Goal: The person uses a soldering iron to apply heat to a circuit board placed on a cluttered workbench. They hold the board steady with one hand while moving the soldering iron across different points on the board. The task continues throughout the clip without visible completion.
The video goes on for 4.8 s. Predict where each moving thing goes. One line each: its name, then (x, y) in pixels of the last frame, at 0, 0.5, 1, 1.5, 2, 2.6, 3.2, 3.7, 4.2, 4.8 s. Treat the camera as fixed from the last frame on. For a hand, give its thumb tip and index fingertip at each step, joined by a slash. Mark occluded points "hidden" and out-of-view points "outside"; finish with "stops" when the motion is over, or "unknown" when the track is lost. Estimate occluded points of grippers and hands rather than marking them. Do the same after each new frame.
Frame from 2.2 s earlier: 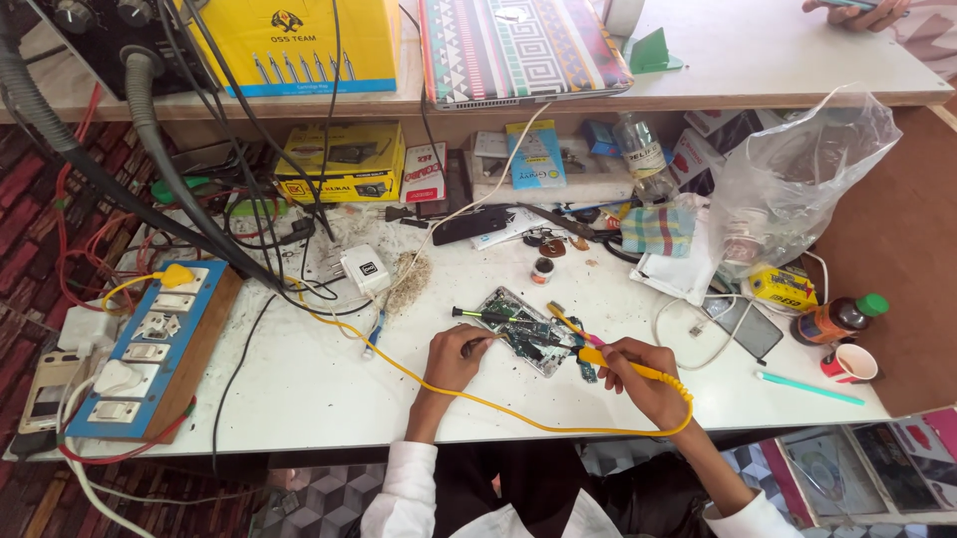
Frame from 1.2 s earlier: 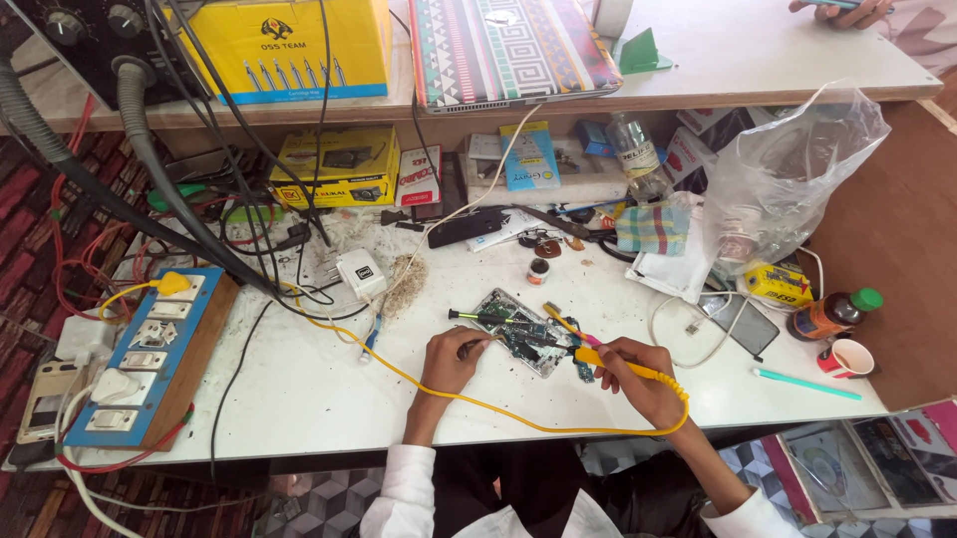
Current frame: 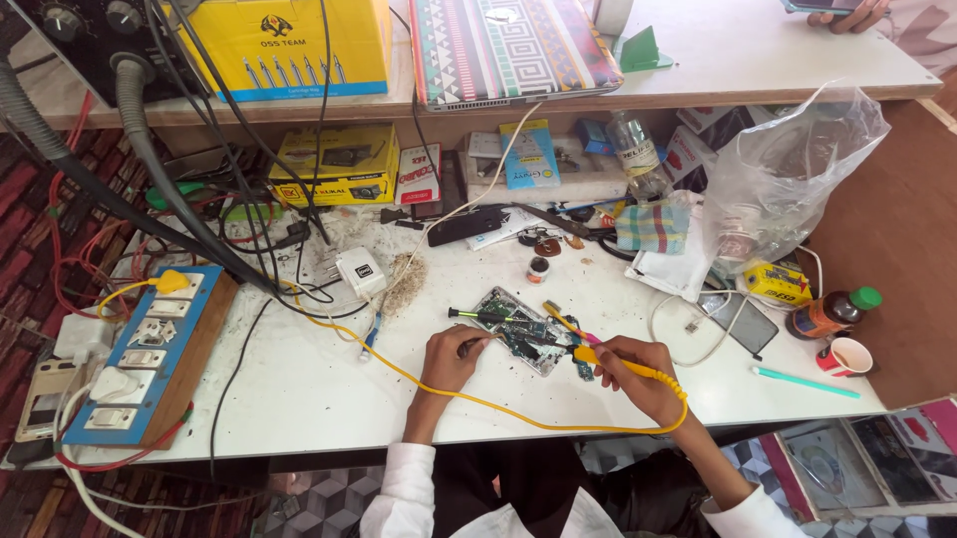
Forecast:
yellow soldering iron: (589, 354) (595, 352) (601, 367) (597, 368) (597, 369) (600, 367) (607, 364) (607, 357) stops
right hand: (602, 353)/(593, 358) (614, 349)/(600, 358) (621, 363)/(605, 366) (616, 366)/(602, 368) (615, 367)/(602, 371) (618, 363)/(604, 366) (627, 362)/(612, 363) (626, 354)/(610, 358) (630, 352)/(618, 352) (631, 355)/(617, 354)

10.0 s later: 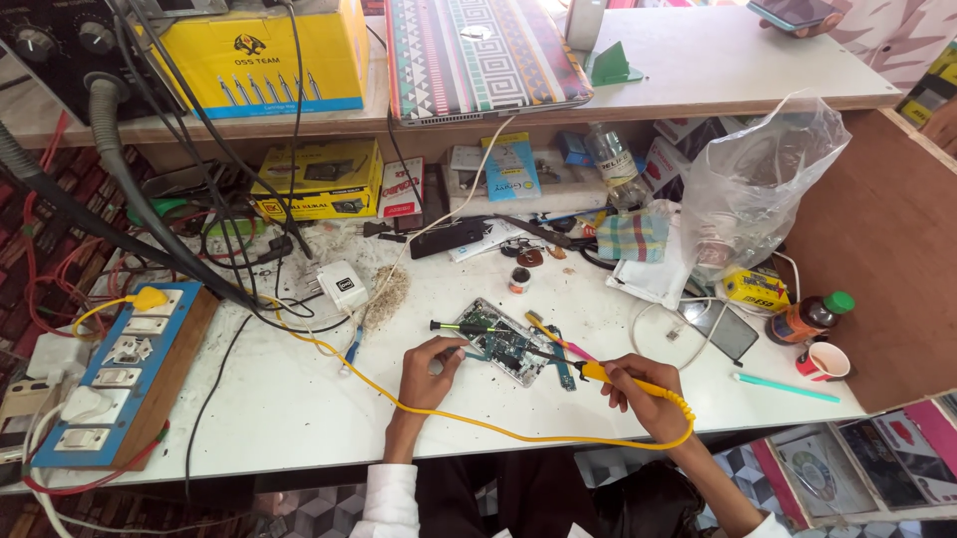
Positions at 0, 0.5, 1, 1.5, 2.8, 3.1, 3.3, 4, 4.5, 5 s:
yellow soldering iron: (595, 371) (587, 373) (571, 367) (571, 366) (602, 359) stops
right hand: (614, 369)/(601, 370) (606, 370)/(592, 371) (585, 363)/(575, 369) (585, 363)/(574, 369) (623, 354)/(609, 359) (617, 356)/(604, 361) stops

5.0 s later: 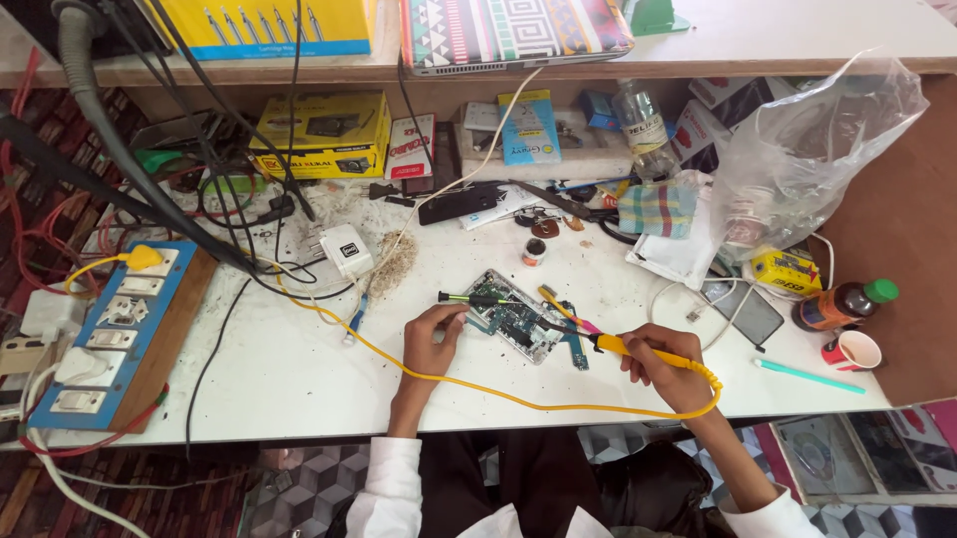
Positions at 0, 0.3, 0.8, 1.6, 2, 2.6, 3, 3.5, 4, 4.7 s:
yellow soldering iron: (612, 344) (615, 344) (614, 341) (612, 339) (614, 340) (613, 340) (611, 337) (588, 345) stops
right hand: (631, 341)/(619, 346) (635, 340)/(620, 345) (633, 339)/(621, 344) (632, 339)/(620, 338) (636, 339)/(622, 340) (638, 338)/(622, 341) (634, 333)/(616, 338) (608, 341)/(593, 348) stops

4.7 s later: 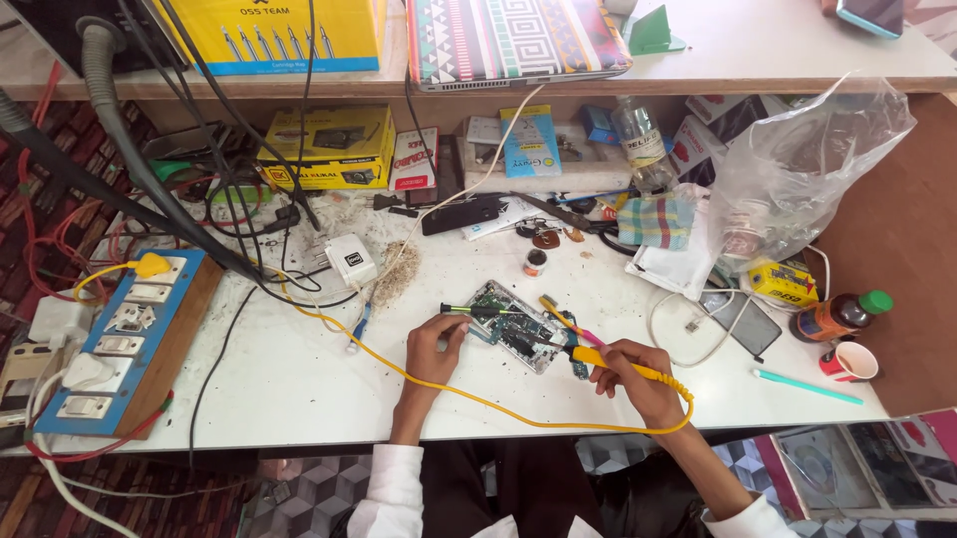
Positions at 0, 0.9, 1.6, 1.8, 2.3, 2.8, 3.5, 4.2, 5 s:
yellow soldering iron: (588, 356) (606, 353) stops
right hand: (611, 353)/(596, 363) (630, 349)/(612, 353) (633, 349)/(616, 360) (627, 351)/(613, 360) (627, 352)/(612, 354) (627, 353)/(612, 355) (623, 353)/(611, 358) stops

